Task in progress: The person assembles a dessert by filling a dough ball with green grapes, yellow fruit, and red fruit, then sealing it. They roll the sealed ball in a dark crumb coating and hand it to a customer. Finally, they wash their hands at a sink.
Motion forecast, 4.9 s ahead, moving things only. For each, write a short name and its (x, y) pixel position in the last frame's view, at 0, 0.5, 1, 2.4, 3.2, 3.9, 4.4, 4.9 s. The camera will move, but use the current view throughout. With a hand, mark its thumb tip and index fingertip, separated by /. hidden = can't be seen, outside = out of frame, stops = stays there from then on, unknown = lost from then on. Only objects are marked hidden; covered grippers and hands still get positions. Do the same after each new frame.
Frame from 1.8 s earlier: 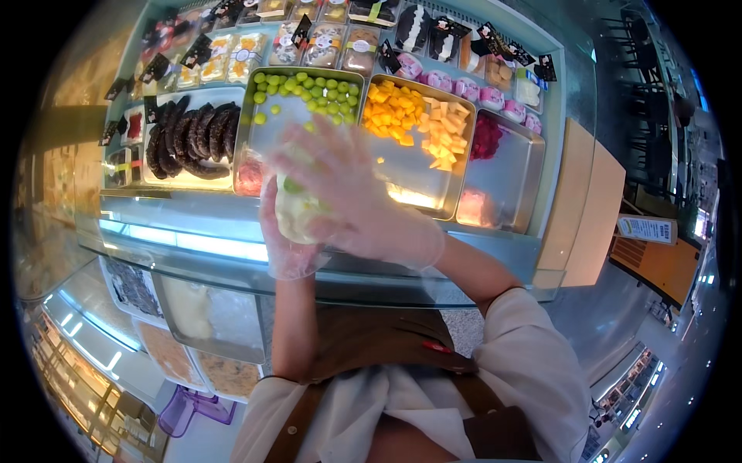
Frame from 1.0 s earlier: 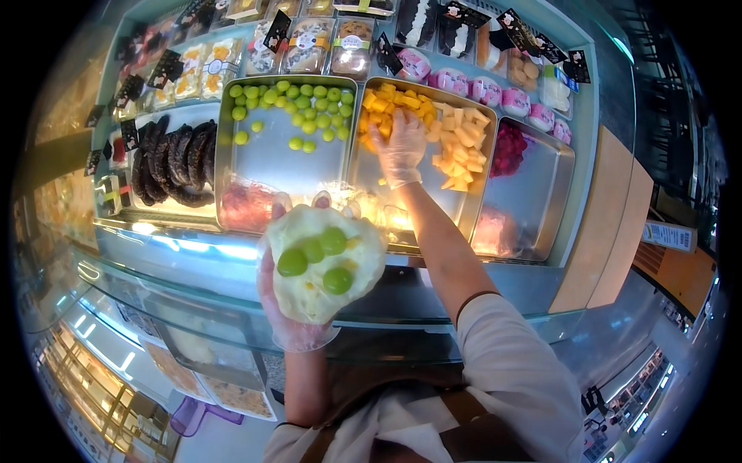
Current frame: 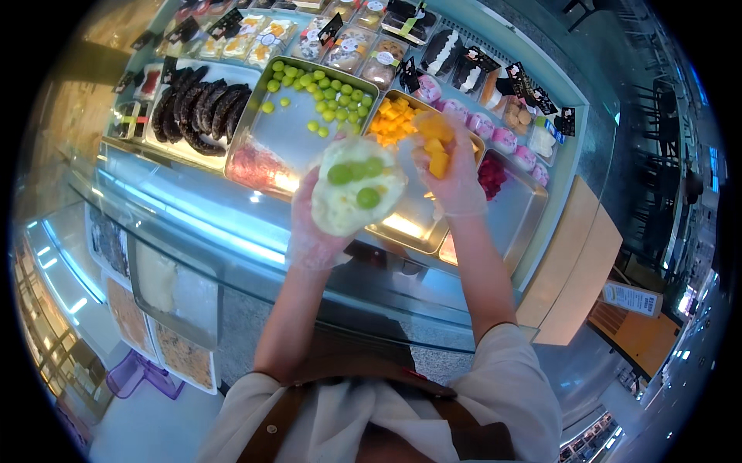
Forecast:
pale dough wrapper: (356, 186) (383, 219) (422, 235) (352, 244) (352, 213) (346, 219) (362, 237) (387, 232)
handful of green grapes: (358, 178) hidden hidden (352, 209) (351, 180) (343, 190) (359, 215) (380, 213)
handful of yellow mango chunks: (434, 146) (418, 236) (468, 277) (367, 243) (360, 204) (345, 229) (366, 240) (391, 235)
left hand: (321, 163)/(347, 137) (369, 184)/(403, 151) (422, 192)/(472, 166) (306, 186)/(360, 175) (306, 177)/(351, 148) (285, 193)/(337, 154) (320, 224)/(343, 189) (347, 215)/(370, 184)
right hand: (453, 117)/(432, 118) (385, 217)/(394, 189) (448, 245)/(455, 224) (300, 190)/(311, 183) (370, 281)/(359, 270) (510, 218)/(512, 197) (429, 178)/(434, 163) (431, 174)/(430, 166)

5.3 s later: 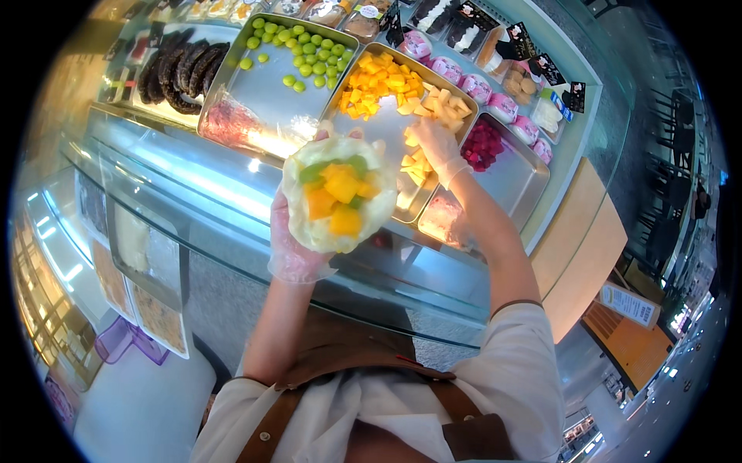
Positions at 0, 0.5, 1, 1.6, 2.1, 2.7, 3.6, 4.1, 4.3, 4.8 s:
pale dough wrapper: (339, 193) (366, 180) (377, 212) (378, 209) (408, 188) (387, 177) (394, 183) (449, 186) (439, 187) (451, 218)
handful of green grapes: (328, 170) (350, 158) hidden hidden (387, 172) (365, 162) (373, 167) (431, 166) hidden hidden
handful of yellow mango chunks: (339, 197) (369, 181) hidden hidden (402, 208) (382, 196) (390, 202) (441, 202) hidden hidden
handful of pale orange melon chunks: (420, 139) (453, 141) (415, 218) (406, 189) (401, 175) (375, 167) (379, 171) (446, 173) hidden hidden
handful of red dragon fruit cubes: (480, 149) (480, 149) (480, 149) (480, 149) (477, 150) (474, 150) (469, 154) (545, 168) (498, 212) hidden
left hand: (293, 166)/(328, 126) (324, 147)/(359, 115) (362, 161)/(414, 120) (357, 171)/(406, 146) (364, 150)/(409, 130) (348, 140)/(383, 118) (357, 145)/(388, 128) (419, 137)/(458, 127) (432, 151)/(472, 144) (438, 166)/(494, 155)
right hand: (417, 135)/(415, 133) (448, 150)/(455, 132) (401, 207)/(409, 186) (397, 229)/(409, 182) (540, 188)/(528, 139) (477, 152)/(464, 155) (475, 141)/(471, 139) (538, 165)/(541, 157) (476, 194)/(500, 183) (470, 221)/(487, 184)

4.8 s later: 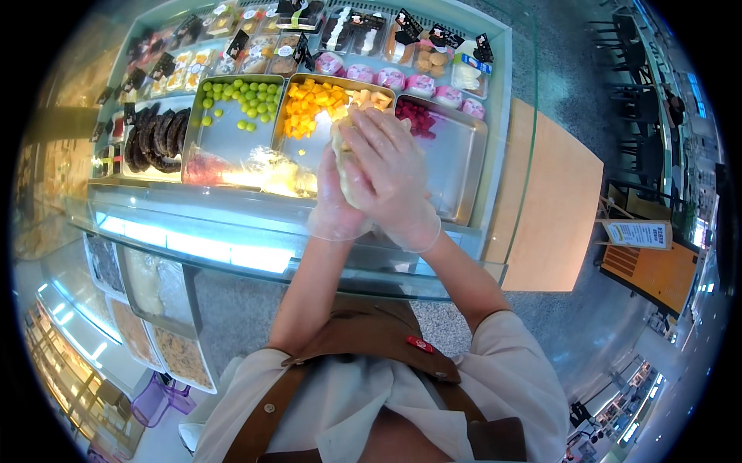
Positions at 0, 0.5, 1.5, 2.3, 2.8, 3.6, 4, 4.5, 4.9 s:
pale dough wrapper: (343, 164) (331, 169) (301, 182) (224, 200) (203, 218) (203, 205) (208, 206) (211, 202) (220, 192)
handful of yellow mango chunks: hidden hidden hidden (240, 209) (215, 230) (217, 222) (221, 225) (224, 221) (231, 208)
handful of pale orange melon chunks: hidden hidden (303, 182) (219, 216) (213, 216) (216, 204) (222, 206) (225, 203) (235, 192)
handful of red dragon fruit cubes: hidden hidden (319, 174) (230, 196) (205, 225) (198, 217) (201, 219) (203, 216) (214, 203)
metal cream spatula: hidden hidden hidden hidden (341, 182) (312, 168) (312, 175) (311, 192) (309, 167)
left hand: (327, 135)/(361, 111) (311, 142)/(341, 115) (276, 160)/(299, 134) (188, 200)/(203, 167) (174, 215)/(177, 194) (171, 202)/(181, 179) (173, 201)/(190, 180) (172, 203)/(193, 174) (185, 187)/(203, 163)
right hand: (354, 160)/(348, 127) (341, 155)/(335, 123) (288, 162)/(276, 137) (363, 118)/(330, 127) (343, 180)/(343, 178) (318, 160)/(315, 159) (319, 173)/(319, 170) (321, 189)/(318, 193) (322, 169)/(317, 171)

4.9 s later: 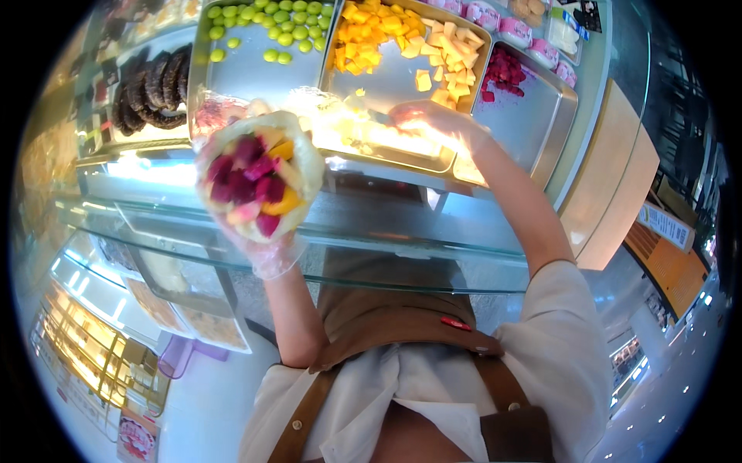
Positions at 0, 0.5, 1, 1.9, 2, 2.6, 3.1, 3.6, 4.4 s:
pale dough wrapper: (260, 176) (314, 153) (285, 176) (286, 177) (285, 176) (208, 194) (238, 191) (244, 186) (283, 179)
handful of yellow mango chunks: (283, 200) (345, 180) (324, 198) hidden hidden (241, 204) (268, 209) (273, 204) hidden
handful of pale orange melon chunks: (285, 174) (294, 179) (266, 202) (272, 203) (270, 202) (198, 228) (223, 229) (227, 224) (269, 207)
handful of red dragon fruit cubes: (246, 178) (293, 137) (265, 159) (258, 165) (254, 163) (182, 189) (215, 179) (219, 174) (253, 160)
metal cream spatula: (378, 118) (368, 165) (390, 198) (319, 203) (318, 201) (403, 126) (371, 125) (372, 137) (350, 234)
left hand: (201, 180)/(225, 132) (242, 142)/(267, 94) (215, 171)/(233, 124) (216, 167)/(232, 124) (216, 167)/(232, 125) (153, 217)/(161, 165) (187, 206)/(193, 173) (191, 195)/(200, 164) (212, 174)/(230, 128)
right hand: (399, 124)/(387, 123) (403, 187)/(406, 178) (429, 212)/(433, 207) (349, 235)/(352, 236) (355, 233)/(362, 226) (429, 128)/(432, 129) (386, 126)/(385, 121) (395, 140)/(386, 138) (433, 254)/(418, 228)

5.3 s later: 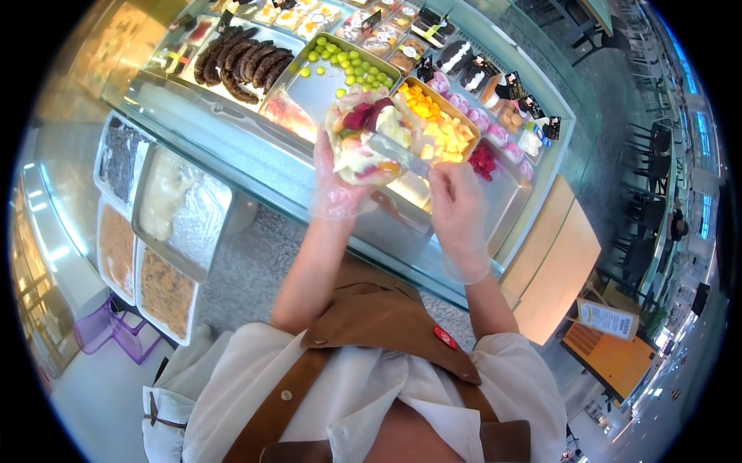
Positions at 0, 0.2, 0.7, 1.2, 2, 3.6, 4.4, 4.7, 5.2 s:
pale dough wrapper: (369, 139) (373, 135) (364, 124) (355, 122) (296, 148) (373, 144) (371, 165) (366, 175) (374, 179)
handful of red dragon fruit cubes: (363, 117) (364, 115) (352, 104) (339, 103) (280, 127) (359, 124) (366, 155) (362, 164) (365, 168)
metal cream spatula: (402, 157) (404, 159) (366, 174) (406, 165) (383, 176) hidden hidden hidden hidden
left hand: (332, 113)/(364, 92) (329, 112)/(365, 91) (317, 104)/(351, 83) (304, 106)/(340, 81) (264, 126)/(276, 108) (321, 121)/(356, 96) (349, 135)/(377, 116) (341, 146)/(378, 133) (349, 148)/(381, 136)
right hand: (433, 177)/(437, 173) (433, 180)/(435, 178) (411, 183)/(416, 177) (440, 179)/(441, 176) (400, 178)/(402, 182) (421, 171)/(414, 162) (388, 153)/(382, 145) (377, 160)/(384, 142) (368, 142)/(368, 134)

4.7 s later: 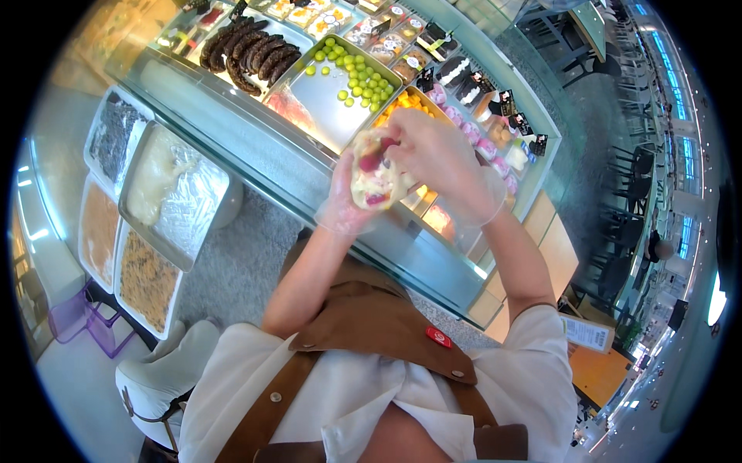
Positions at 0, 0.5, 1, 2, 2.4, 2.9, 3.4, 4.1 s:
pale dough wrapper: (377, 169) (382, 175) (367, 159) (349, 169) (362, 173) (347, 160) (356, 153) (364, 156)
handful of red dragon fruit cubes: (372, 159) (372, 164) (354, 151) (356, 189) (363, 190) (350, 147) (341, 153) (336, 165)
left hand: (355, 139)/(390, 132) (359, 144)/(390, 135) (342, 130)/(377, 119) (336, 124)/(371, 120) (344, 130)/(370, 121) (336, 126)/(362, 118) (332, 119)/(364, 103) (330, 120)/(360, 99)
right hand: (390, 155)/(398, 140) (382, 138)/(381, 132) (395, 137)/(390, 126) (353, 152)/(349, 142) (345, 144)/(351, 137) (365, 133)/(358, 125) (399, 167)/(390, 141) (399, 117)/(390, 122)

